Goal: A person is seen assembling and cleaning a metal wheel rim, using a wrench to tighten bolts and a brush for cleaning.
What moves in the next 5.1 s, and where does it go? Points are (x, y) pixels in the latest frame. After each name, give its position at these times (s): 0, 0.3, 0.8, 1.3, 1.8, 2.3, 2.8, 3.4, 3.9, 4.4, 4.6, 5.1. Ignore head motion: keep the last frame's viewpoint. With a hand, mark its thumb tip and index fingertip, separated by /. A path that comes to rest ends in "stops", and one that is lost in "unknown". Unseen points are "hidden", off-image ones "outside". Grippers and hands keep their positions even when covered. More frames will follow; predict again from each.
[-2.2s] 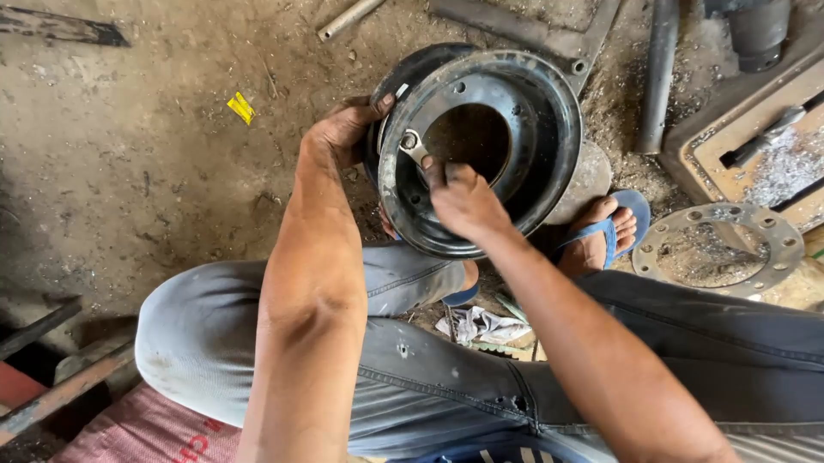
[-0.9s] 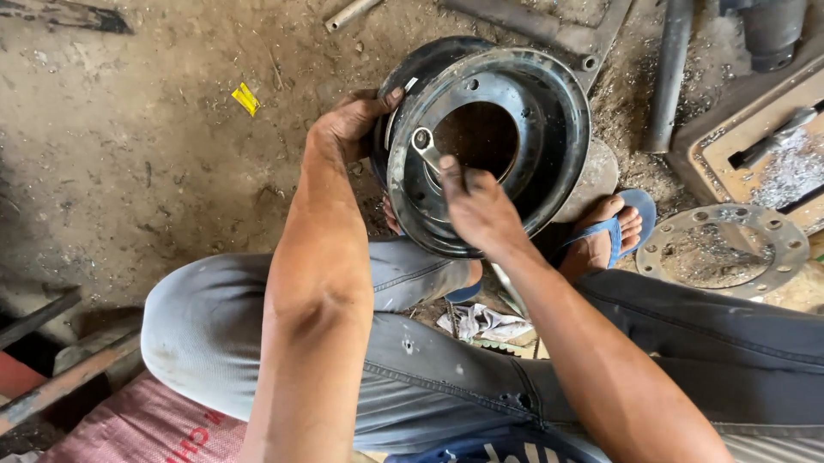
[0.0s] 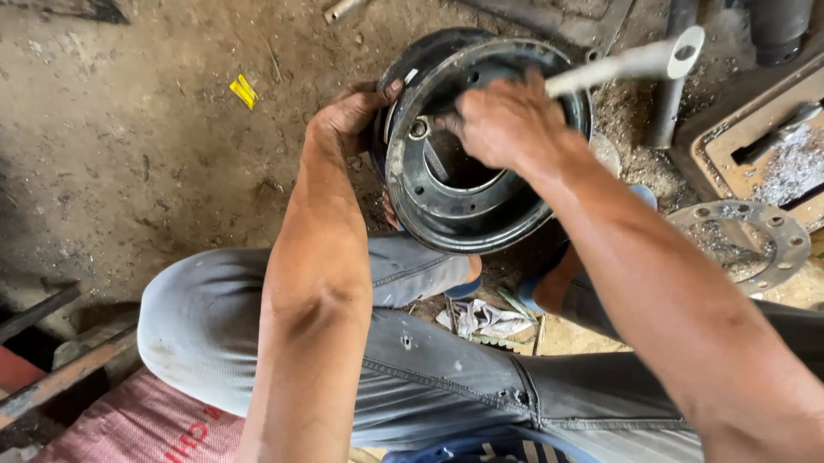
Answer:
long offset ring wrench: (551, 87) (465, 204) (557, 131) (519, 166) (533, 201) (545, 57) (540, 151) (531, 147) (525, 148) (500, 175) (494, 181) (476, 183)
left hand: (417, 87)/(413, 90) (416, 84)/(412, 86) (415, 86)/(409, 90) (404, 83)/(413, 95) (404, 87)/(413, 95) (404, 84)/(415, 93) (403, 83)/(409, 92) (410, 76)/(398, 84) (403, 58)/(375, 85) (404, 58)/(383, 84) (405, 55)/(382, 84) (413, 50)/(419, 86)
right hand: (451, 127)/(475, 136) (423, 143)/(427, 179) (455, 144)/(475, 156) (448, 133)/(461, 154) (459, 162)/(477, 186) (442, 124)/(489, 131) (443, 135)/(473, 156) (449, 147)/(475, 150) (466, 142)/(493, 145) (448, 147)/(474, 168) (446, 149)/(472, 172) (448, 151)/(468, 173)

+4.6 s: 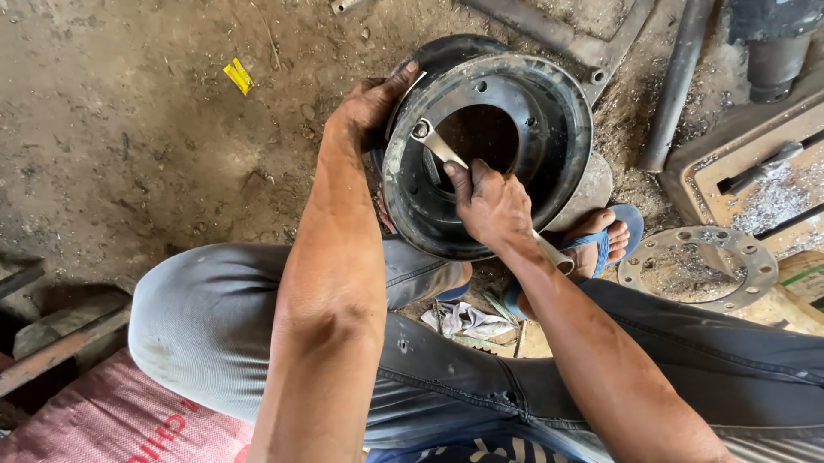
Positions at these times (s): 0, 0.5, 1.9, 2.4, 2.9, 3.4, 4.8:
black metal wheel rim: (484, 150) (488, 149) (488, 142) (481, 134) (484, 135) (486, 133) hidden
long offset ring wrench: (494, 198) (476, 197) (518, 158) (513, 158) (512, 162) (506, 162) (588, 213)
left hand: (418, 68)/(387, 88) (426, 62)/(426, 95) (434, 39)/(414, 66) (435, 36)/(421, 79) (444, 30)/(432, 77) (445, 29)/(431, 71) unknown
right hand: (451, 164)/(472, 186) (451, 164)/(467, 185) (480, 149)/(489, 151) (482, 143)/(498, 177) (483, 137)/(494, 171) (479, 136)/(502, 184) (557, 208)/(565, 234)

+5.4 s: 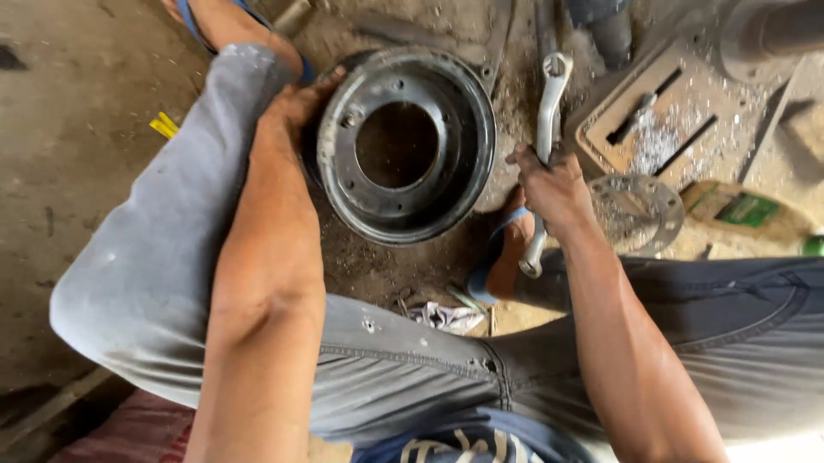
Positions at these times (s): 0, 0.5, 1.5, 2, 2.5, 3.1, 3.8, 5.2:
black metal wheel rim: (403, 144) (399, 138) (456, 144) (471, 165) (470, 162) (419, 165) (411, 168) (414, 194)
long offset ring wrench: (545, 161) (489, 199) (574, 139) (580, 138) (572, 161) (465, 180) (476, 150) (488, 188)
left hand: (349, 69)/(317, 87) (334, 66)/(331, 85) (334, 150)/(346, 168) (414, 122)/(400, 134) (408, 145)/(378, 140) (448, 179)/(425, 165) (312, 135)/(362, 142) (371, 166)/(364, 190)
right hand: (518, 147)/(517, 164) (466, 176)/(477, 183) (553, 133)/(547, 153) (567, 128)/(586, 145) (545, 164)/(549, 174) (461, 187)/(475, 199) (453, 167)/(468, 188) (464, 131)/(491, 155)

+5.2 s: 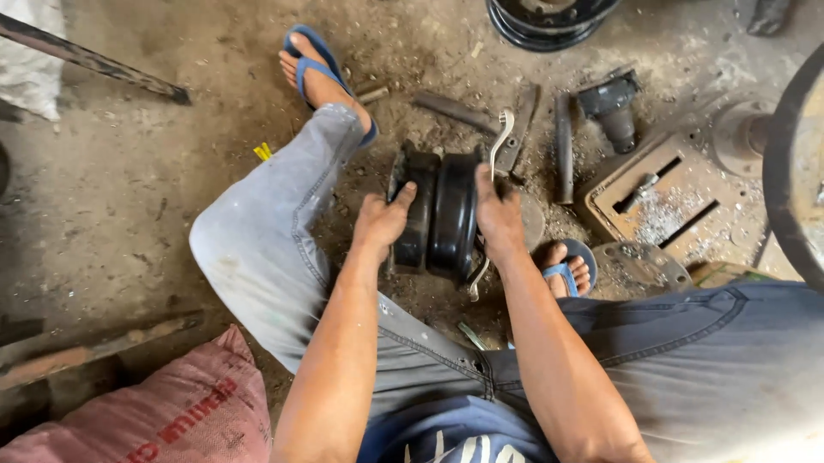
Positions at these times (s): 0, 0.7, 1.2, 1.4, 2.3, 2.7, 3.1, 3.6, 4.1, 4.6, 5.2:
black metal wheel rim: (436, 213) (449, 170) (426, 125) (419, 155) (416, 152) (419, 135) (429, 141) (408, 171) (400, 190) (402, 185) (399, 165)
long offset ring wrench: (491, 206) (476, 248) stops
left hand: (407, 185)/(399, 209) (429, 186)/(418, 212) (393, 174)/(410, 198) (403, 187)/(421, 198) (382, 158)/(401, 179) (392, 166)/(412, 200) (398, 161)/(418, 188) (346, 170)/(345, 186) (334, 166)/(329, 192) (320, 155)/(333, 172) (339, 151)/(338, 177)
right hand: (477, 163)/(502, 195) (463, 151)/(480, 160) (460, 169)/(466, 200) (437, 189)/(454, 217) (434, 172)/(458, 194) (453, 172)/(469, 200) (453, 169)/(469, 195) (403, 224)/(417, 229) (474, 193)/(483, 195) (448, 186)/(469, 199) (436, 206)/(451, 215)

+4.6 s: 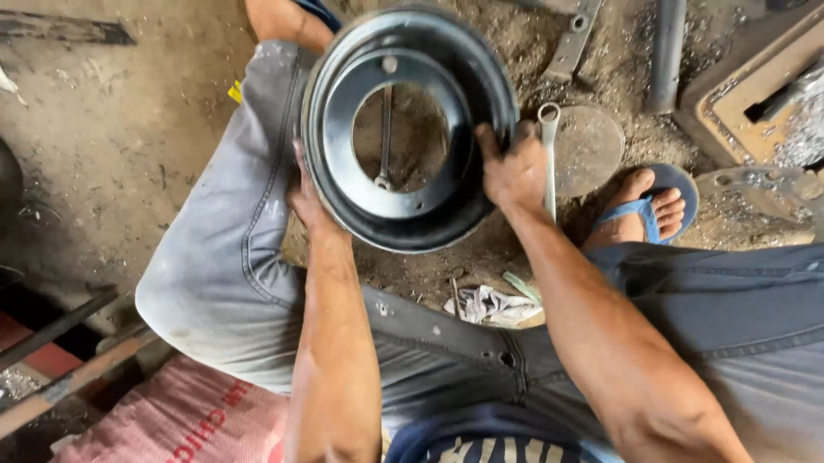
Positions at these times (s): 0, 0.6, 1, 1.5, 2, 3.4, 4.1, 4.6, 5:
black metal wheel rim: (407, 129) (398, 104) (412, 115) (422, 119) (401, 118) (427, 117) (419, 107) (424, 111) (401, 113)
left hand: (286, 110)/(312, 125) (301, 113)/(319, 135) (337, 154)/(305, 125) (304, 115)/(307, 143) (343, 127)/(331, 148) (403, 132)/(405, 146) (336, 140)/(326, 143) (319, 97)/(332, 119) (332, 90)/(349, 120)
right hand: (473, 119)/(504, 130) (457, 151)/(481, 154) (471, 169)/(495, 175) (469, 166)/(497, 173) (462, 162)/(484, 175) (493, 167)/(468, 180) (510, 138)/(519, 162) (489, 143)/(500, 167) (475, 152)/(483, 173)

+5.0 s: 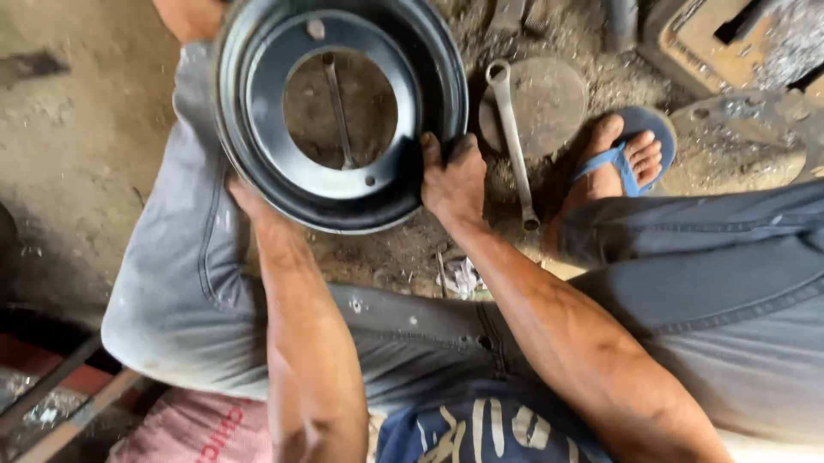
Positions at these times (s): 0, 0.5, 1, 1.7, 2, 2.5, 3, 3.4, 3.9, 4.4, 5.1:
black metal wheel rim: (340, 108) (343, 116) (345, 99) (370, 83) (355, 85) (354, 85) (359, 88) (362, 91) (360, 103) (370, 120) (364, 118)
small metal bolt: hidden hidden hidden hidden hidden (374, 157) (360, 173) (363, 175) (355, 183) hidden hidden
left hand: (258, 100)/(291, 124) (266, 102)/(288, 131) (267, 78)/(284, 114) (256, 81)/(276, 118) (234, 81)/(273, 107) (234, 83)/(270, 106) (240, 83)/(257, 134) (238, 82)/(269, 118) (239, 87)/(270, 113) (245, 78)/(261, 105) (245, 84)/(270, 126)
right hand: (426, 136)/(443, 154) (420, 148)/(440, 165) (422, 139)/(441, 155) (563, 59)/(566, 56) (583, 9)/outside (375, 150)/(376, 153) (367, 168)/(365, 171) (362, 186)/(363, 189) (367, 189)/(365, 191) (372, 195)/(358, 193) (358, 197)/(353, 189)

